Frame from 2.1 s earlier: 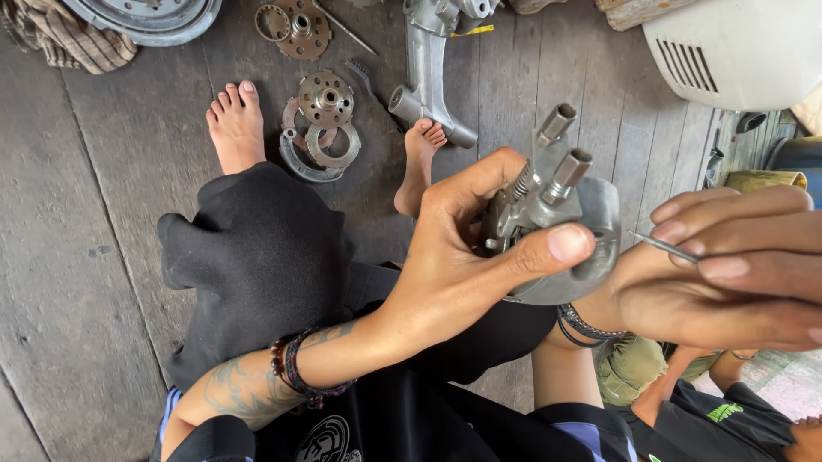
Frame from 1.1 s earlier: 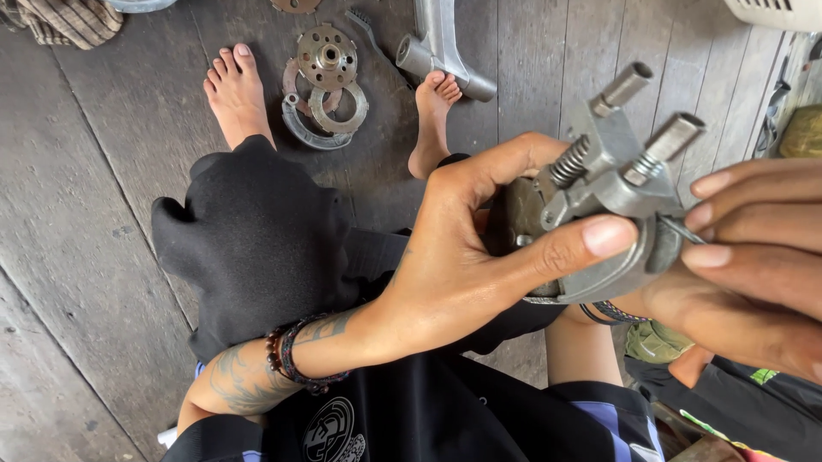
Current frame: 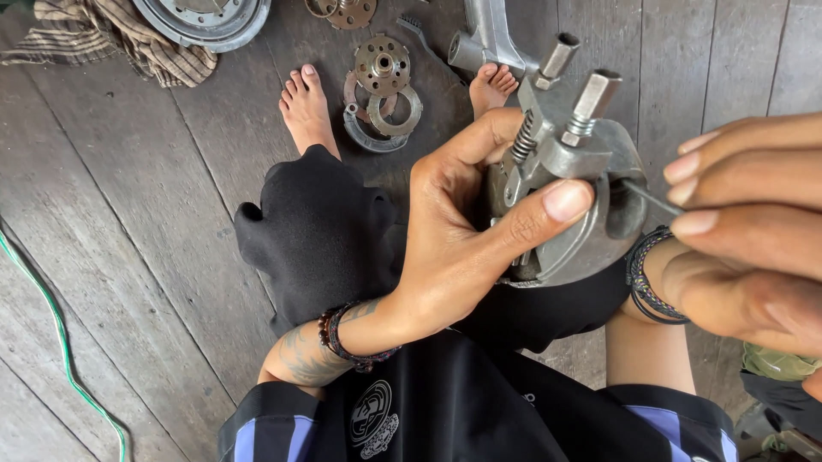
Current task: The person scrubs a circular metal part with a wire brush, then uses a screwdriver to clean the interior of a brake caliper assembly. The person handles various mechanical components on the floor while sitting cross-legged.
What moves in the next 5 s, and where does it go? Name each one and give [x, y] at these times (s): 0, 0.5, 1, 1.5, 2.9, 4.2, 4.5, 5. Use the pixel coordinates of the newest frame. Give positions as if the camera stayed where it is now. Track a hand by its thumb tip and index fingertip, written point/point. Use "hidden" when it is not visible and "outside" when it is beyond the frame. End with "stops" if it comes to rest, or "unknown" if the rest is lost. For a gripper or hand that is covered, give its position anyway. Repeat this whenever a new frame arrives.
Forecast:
grey metal caliper-like assembly with spring: [565, 190] [552, 181] [547, 183] [544, 184] [522, 165] [527, 157] [530, 163] [535, 170]
screwdriver with blue and amber handle: [668, 208] [649, 196] [639, 178] [781, 291] [684, 314] [724, 254] [717, 290] [743, 187]
left hand: [576, 202]/[572, 156] [559, 191]/[550, 161] [576, 198]/[548, 163] [575, 204]/[540, 152] [526, 174]/[511, 144] [533, 167]/[533, 81] [545, 180]/[530, 101] [548, 189]/[540, 128]
right hand: [779, 310]/[684, 229] [764, 359]/[682, 222] [778, 317]/[665, 197] [671, 254]/[638, 183] [599, 248]/[655, 236] [755, 332]/[749, 263] [686, 305]/[704, 270] outside/[780, 174]

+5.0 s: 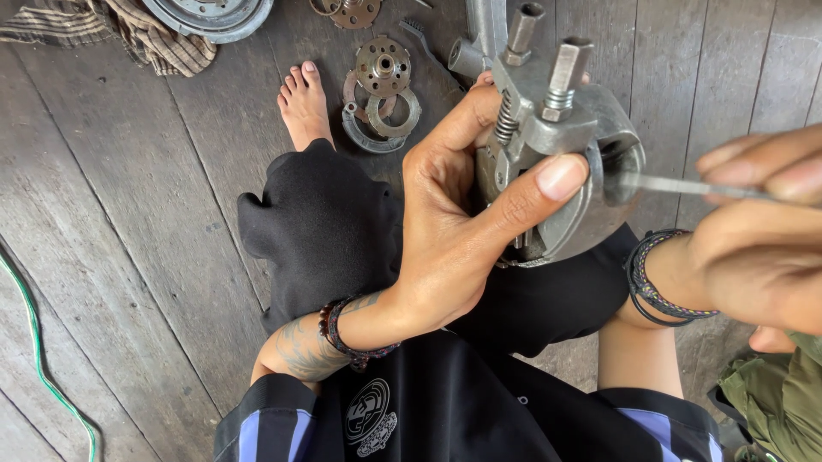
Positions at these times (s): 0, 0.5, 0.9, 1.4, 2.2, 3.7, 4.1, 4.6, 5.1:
grey metal caliper-like assembly with spring: [557, 162] [560, 165] [565, 171] [567, 171] [564, 168] [560, 155] [558, 151] [565, 163] [577, 227]
screwdriver with blue and amber handle: [745, 193] [720, 231] [727, 217] [736, 215] [743, 223] [735, 275] [752, 244] [742, 256] [743, 289]
left hand: [569, 181]/[565, 120] [575, 187]/[565, 120] [587, 191]/[568, 143] [593, 190]/[571, 151] [584, 188]/[569, 136] [568, 168]/[572, 106] [564, 165]/[573, 100] [581, 187]/[569, 140] [552, 214]/[586, 178]
right hand: [820, 271]/[781, 180] [729, 271]/[723, 230] [787, 289]/[765, 224] [803, 304]/[769, 218] outside/[767, 240] [766, 394]/[754, 305] [816, 400]/[749, 250] [816, 418]/[735, 263] [786, 374]/[740, 279]

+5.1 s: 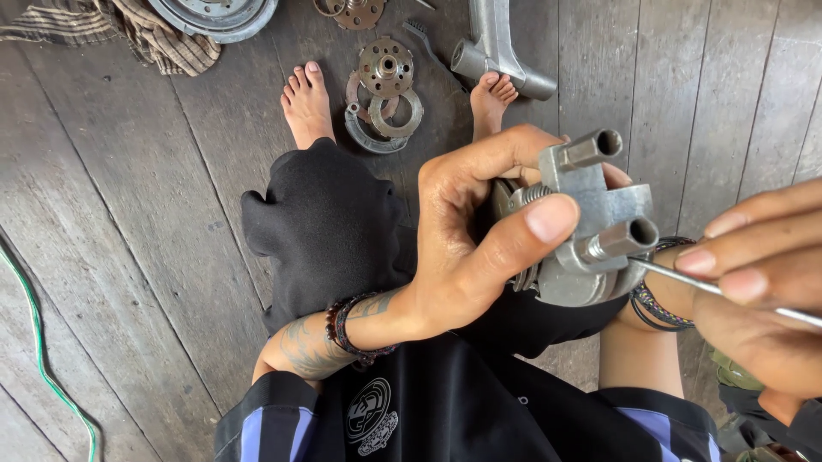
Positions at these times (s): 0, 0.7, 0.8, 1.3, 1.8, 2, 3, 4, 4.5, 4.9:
grey metal caliper-like assembly with spring: [584, 231] [585, 232] [585, 230] [585, 233] [584, 228] [588, 229] [615, 241] [643, 190] [612, 177] [612, 176]
screwdriver with blue and amber handle: [745, 298] [742, 311] [742, 322] [737, 328] [739, 334] [725, 292] outside [786, 345] [794, 310] [793, 281]
left hand: [560, 218]/[594, 183] [566, 214]/[603, 184] [561, 211]/[600, 185] [572, 214]/[598, 192] [559, 211]/[595, 184] [565, 207]/[595, 185] [587, 203]/[605, 186] [626, 211]/[633, 128] [580, 127]/[619, 120] [572, 126]/[608, 127]
right hand: [787, 383]/[742, 287] [817, 448]/[740, 317] outside/[735, 324] outside/[748, 348] outside/[761, 346] outside/[760, 316] outside/[794, 317] [672, 318]/[730, 293] [661, 255]/[715, 246] [679, 239]/[696, 234]

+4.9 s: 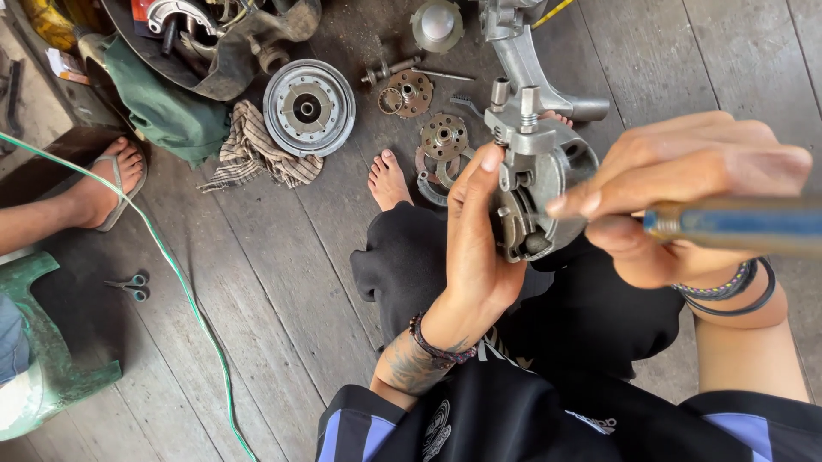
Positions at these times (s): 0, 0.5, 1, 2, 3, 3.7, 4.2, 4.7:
grey metal caliper-like assembly with spring: [539, 184] [541, 188] [542, 189] [544, 188] [537, 183] [537, 180] [539, 171] [547, 161]
screwdriver with blue and amber handle: [687, 223] [697, 237] [693, 229] [719, 235] [658, 262] [644, 275] [685, 260] [730, 219]
left hand: [491, 160]/[520, 151] [495, 162]/[529, 159] [501, 165]/[531, 146] [503, 162]/[535, 142] [497, 161]/[528, 149] [500, 161]/[532, 139] [491, 153]/[523, 126] [526, 195]/[520, 117]
right hand: [576, 215]/[596, 208] [574, 208]/[600, 221] [573, 221]/[594, 222] [624, 223]/[652, 191] [541, 218]/[583, 209] [531, 231]/[576, 221] [563, 228]/[595, 199] [635, 211]/[659, 171]

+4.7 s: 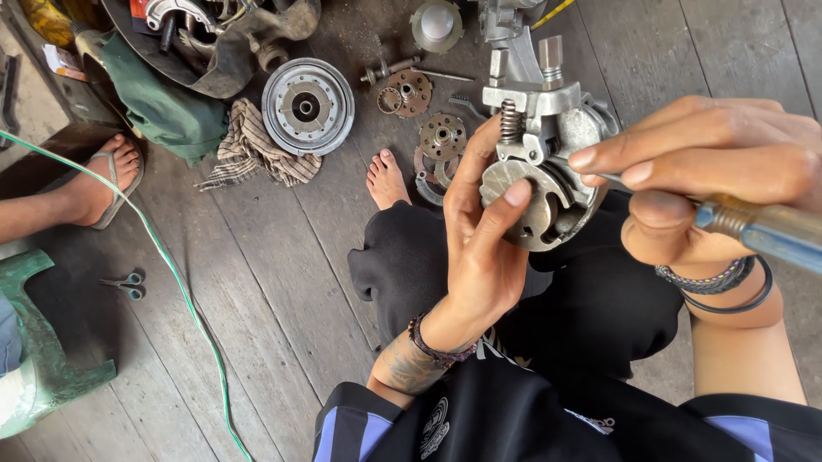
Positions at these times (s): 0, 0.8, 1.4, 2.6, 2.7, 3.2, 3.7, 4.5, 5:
grey metal caliper-like assembly with spring: [545, 160] [535, 173] [548, 188] [542, 187] [537, 182] [544, 187] [547, 189] [540, 200] [530, 193]
screwdriver with blue and amber handle: [726, 217] [733, 183] [735, 175] [730, 166] [725, 157] [725, 160] [686, 190] [714, 226] [722, 238]
left hand: [524, 194]/[517, 117] [553, 220]/[477, 97] [569, 236]/[504, 118] [563, 232]/[502, 119] [557, 227]/[493, 111] [570, 234]/[508, 114] [562, 231]/[511, 120] [568, 244]/[521, 121] [548, 232]/[501, 120]
right hand: [632, 209]/[655, 169] [695, 195]/[666, 166] [697, 180]/[673, 167] [692, 165]/[669, 158] [714, 141]/[682, 146] [724, 148]/[690, 156] [739, 219]/[713, 181] [728, 220]/[683, 216] [661, 263]/[636, 219]

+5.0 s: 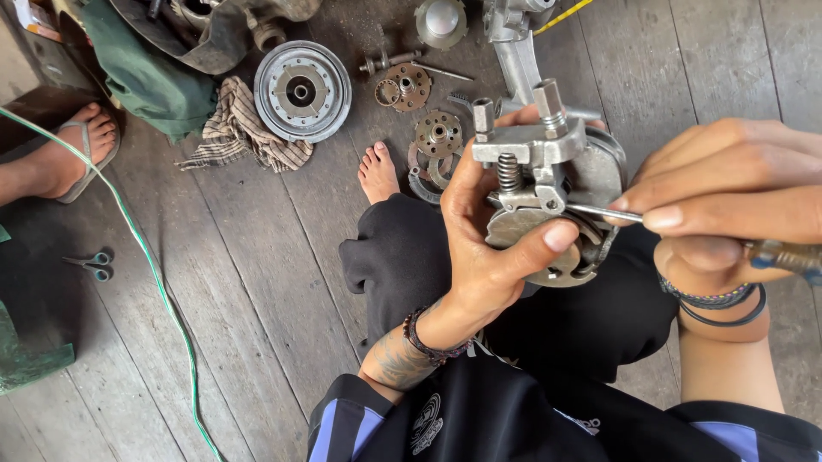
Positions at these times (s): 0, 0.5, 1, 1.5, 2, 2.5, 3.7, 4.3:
grey metal caliper-like assembly with spring: [555, 194] [556, 196] [568, 205] [548, 193] [557, 208] [523, 172] [435, 150] [478, 153]
screwdriver with blue and amber handle: [745, 249] [744, 227] [727, 207] [802, 157] outside outside [598, 56] [609, 41]
left hand: [571, 233]/[530, 118] [576, 238]/[540, 117] [584, 247]/[558, 128] [561, 207]/[541, 118] [567, 219]/[558, 141] [494, 171]/[543, 108] [387, 151]/[433, 96] [436, 146]/[480, 99]
right hand: [685, 270]/[656, 227] [712, 236]/[670, 218] outside/[754, 196] [782, 146]/[816, 133] [736, 217]/[715, 232] [802, 185]/[779, 196] [577, 52]/[582, 52] [584, 24]/[588, 15]

